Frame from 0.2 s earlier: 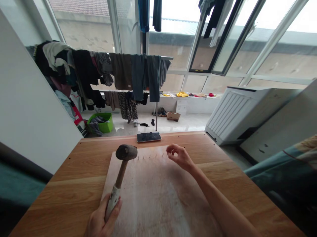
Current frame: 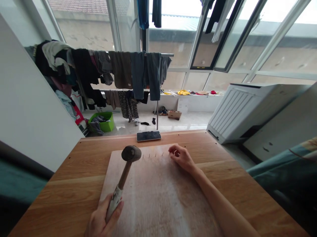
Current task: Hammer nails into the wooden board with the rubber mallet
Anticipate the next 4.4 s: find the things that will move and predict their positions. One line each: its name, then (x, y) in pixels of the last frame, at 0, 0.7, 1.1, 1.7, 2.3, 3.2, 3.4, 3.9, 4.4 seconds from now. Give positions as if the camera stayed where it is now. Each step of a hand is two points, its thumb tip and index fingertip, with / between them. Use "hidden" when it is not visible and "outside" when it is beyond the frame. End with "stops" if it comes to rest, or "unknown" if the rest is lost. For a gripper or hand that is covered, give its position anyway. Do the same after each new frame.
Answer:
rubber mallet with white grip: (122, 181) (159, 166) (159, 166) (164, 187) (180, 190) stops
pale wooden board: (155, 190) (155, 190) (155, 190) (155, 190) (158, 190) (188, 184) (175, 185) (166, 189) (166, 189)
metal nail: (169, 154) hidden hidden (177, 157) (177, 157) (177, 157) (177, 157) (177, 157) hidden
left hand: (120, 203)/(120, 198) (156, 180)/(153, 185) (156, 179)/(154, 185) (151, 202)/(151, 191) (120, 205)/(119, 191) (166, 204)/(170, 193) (145, 207)/(148, 197) (141, 159)/(142, 152) (149, 155)/(152, 153)
right hand: (171, 154)/(169, 153) (171, 156)/(168, 146) (172, 157)/(168, 146) (193, 162)/(190, 151) (209, 207)/(206, 193) (244, 200)/(239, 188) (234, 209)/(229, 195) (183, 154)/(178, 151) (176, 153)/(174, 155)

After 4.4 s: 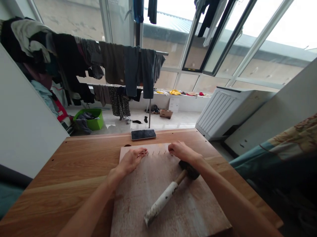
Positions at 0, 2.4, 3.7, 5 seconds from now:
rubber mallet with white grip: (173, 187) (173, 187) (151, 200) (54, 220)
pale wooden board: (162, 186) (86, 203) (134, 196) (134, 196)
metal nail: hidden (57, 172) (57, 172) (112, 165)
left hand: (146, 154)/(148, 152) (12, 235)/(16, 216) (144, 222)/(143, 221) outside
right hand: (172, 151)/(170, 153) (136, 219)/(128, 198) (179, 193)/(176, 190) (115, 164)/(111, 164)

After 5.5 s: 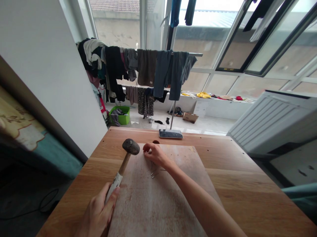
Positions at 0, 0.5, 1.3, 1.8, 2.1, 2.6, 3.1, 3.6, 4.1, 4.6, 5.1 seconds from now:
rubber mallet with white grip: (119, 175) (124, 170) (125, 170) (122, 174) (121, 172) (123, 174) (133, 167) (136, 166) (130, 167) (127, 168) (134, 166)
left hand: (119, 189)/(117, 197) (125, 183)/(123, 188) (123, 183)/(122, 186) (119, 187)/(119, 192) (119, 187)/(118, 192) (120, 188)/(121, 191) (130, 178)/(129, 179) (132, 177)/(132, 177) (127, 178)/(126, 181) (123, 180)/(123, 182) (131, 178)/(130, 178)
right hand: (146, 154)/(143, 152) (146, 154)/(142, 147) (151, 154)/(150, 151) (151, 163)/(147, 158) (152, 149)/(148, 148) (150, 152)/(148, 152) (150, 153)/(148, 145) (152, 154)/(150, 144) (154, 160)/(152, 153) (155, 154)/(153, 152) (157, 155)/(155, 154)

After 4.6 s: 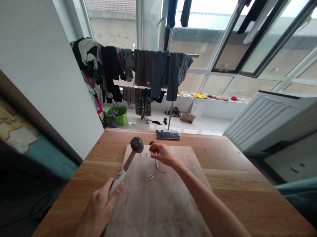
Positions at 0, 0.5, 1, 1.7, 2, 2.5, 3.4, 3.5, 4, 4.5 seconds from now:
rubber mallet with white grip: (124, 170) (131, 169) (138, 169) (135, 168) (132, 169) (130, 171) (130, 171) (132, 170) (143, 168) (143, 167)
metal nail: hidden hidden hidden hidden hidden (159, 167) (156, 154) (156, 155) hidden hidden
left hand: (119, 183)/(119, 185) (127, 181)/(126, 181) (134, 182)/(133, 182) (132, 180)/(131, 180) (128, 182)/(127, 182) (125, 184)/(125, 185) (125, 184)/(124, 184) (126, 184)/(125, 183) (139, 179)/(138, 179) (139, 179)/(137, 177)
right hand: (153, 155)/(150, 154) (154, 156)/(152, 155) (154, 156)/(152, 149) (157, 157)/(157, 150) (159, 164)/(153, 167) (166, 167)/(162, 169) (158, 155)/(152, 149) (158, 156)/(153, 150) stops

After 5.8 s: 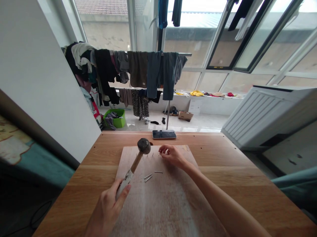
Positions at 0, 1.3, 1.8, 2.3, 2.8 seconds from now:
rubber mallet with white grip: (131, 171) (141, 168) (133, 167) stops
metal nail: (158, 172) (158, 172) (158, 172) (165, 155) (165, 153)
left hand: (128, 184)/(128, 184) (139, 179)/(137, 178) (133, 180)/(130, 181) (129, 182)/(127, 181) (130, 182)/(128, 182)
right hand: (162, 154)/(160, 153) (165, 156)/(164, 150) (169, 166)/(165, 164) (170, 160)/(164, 157) (170, 156)/(164, 154)

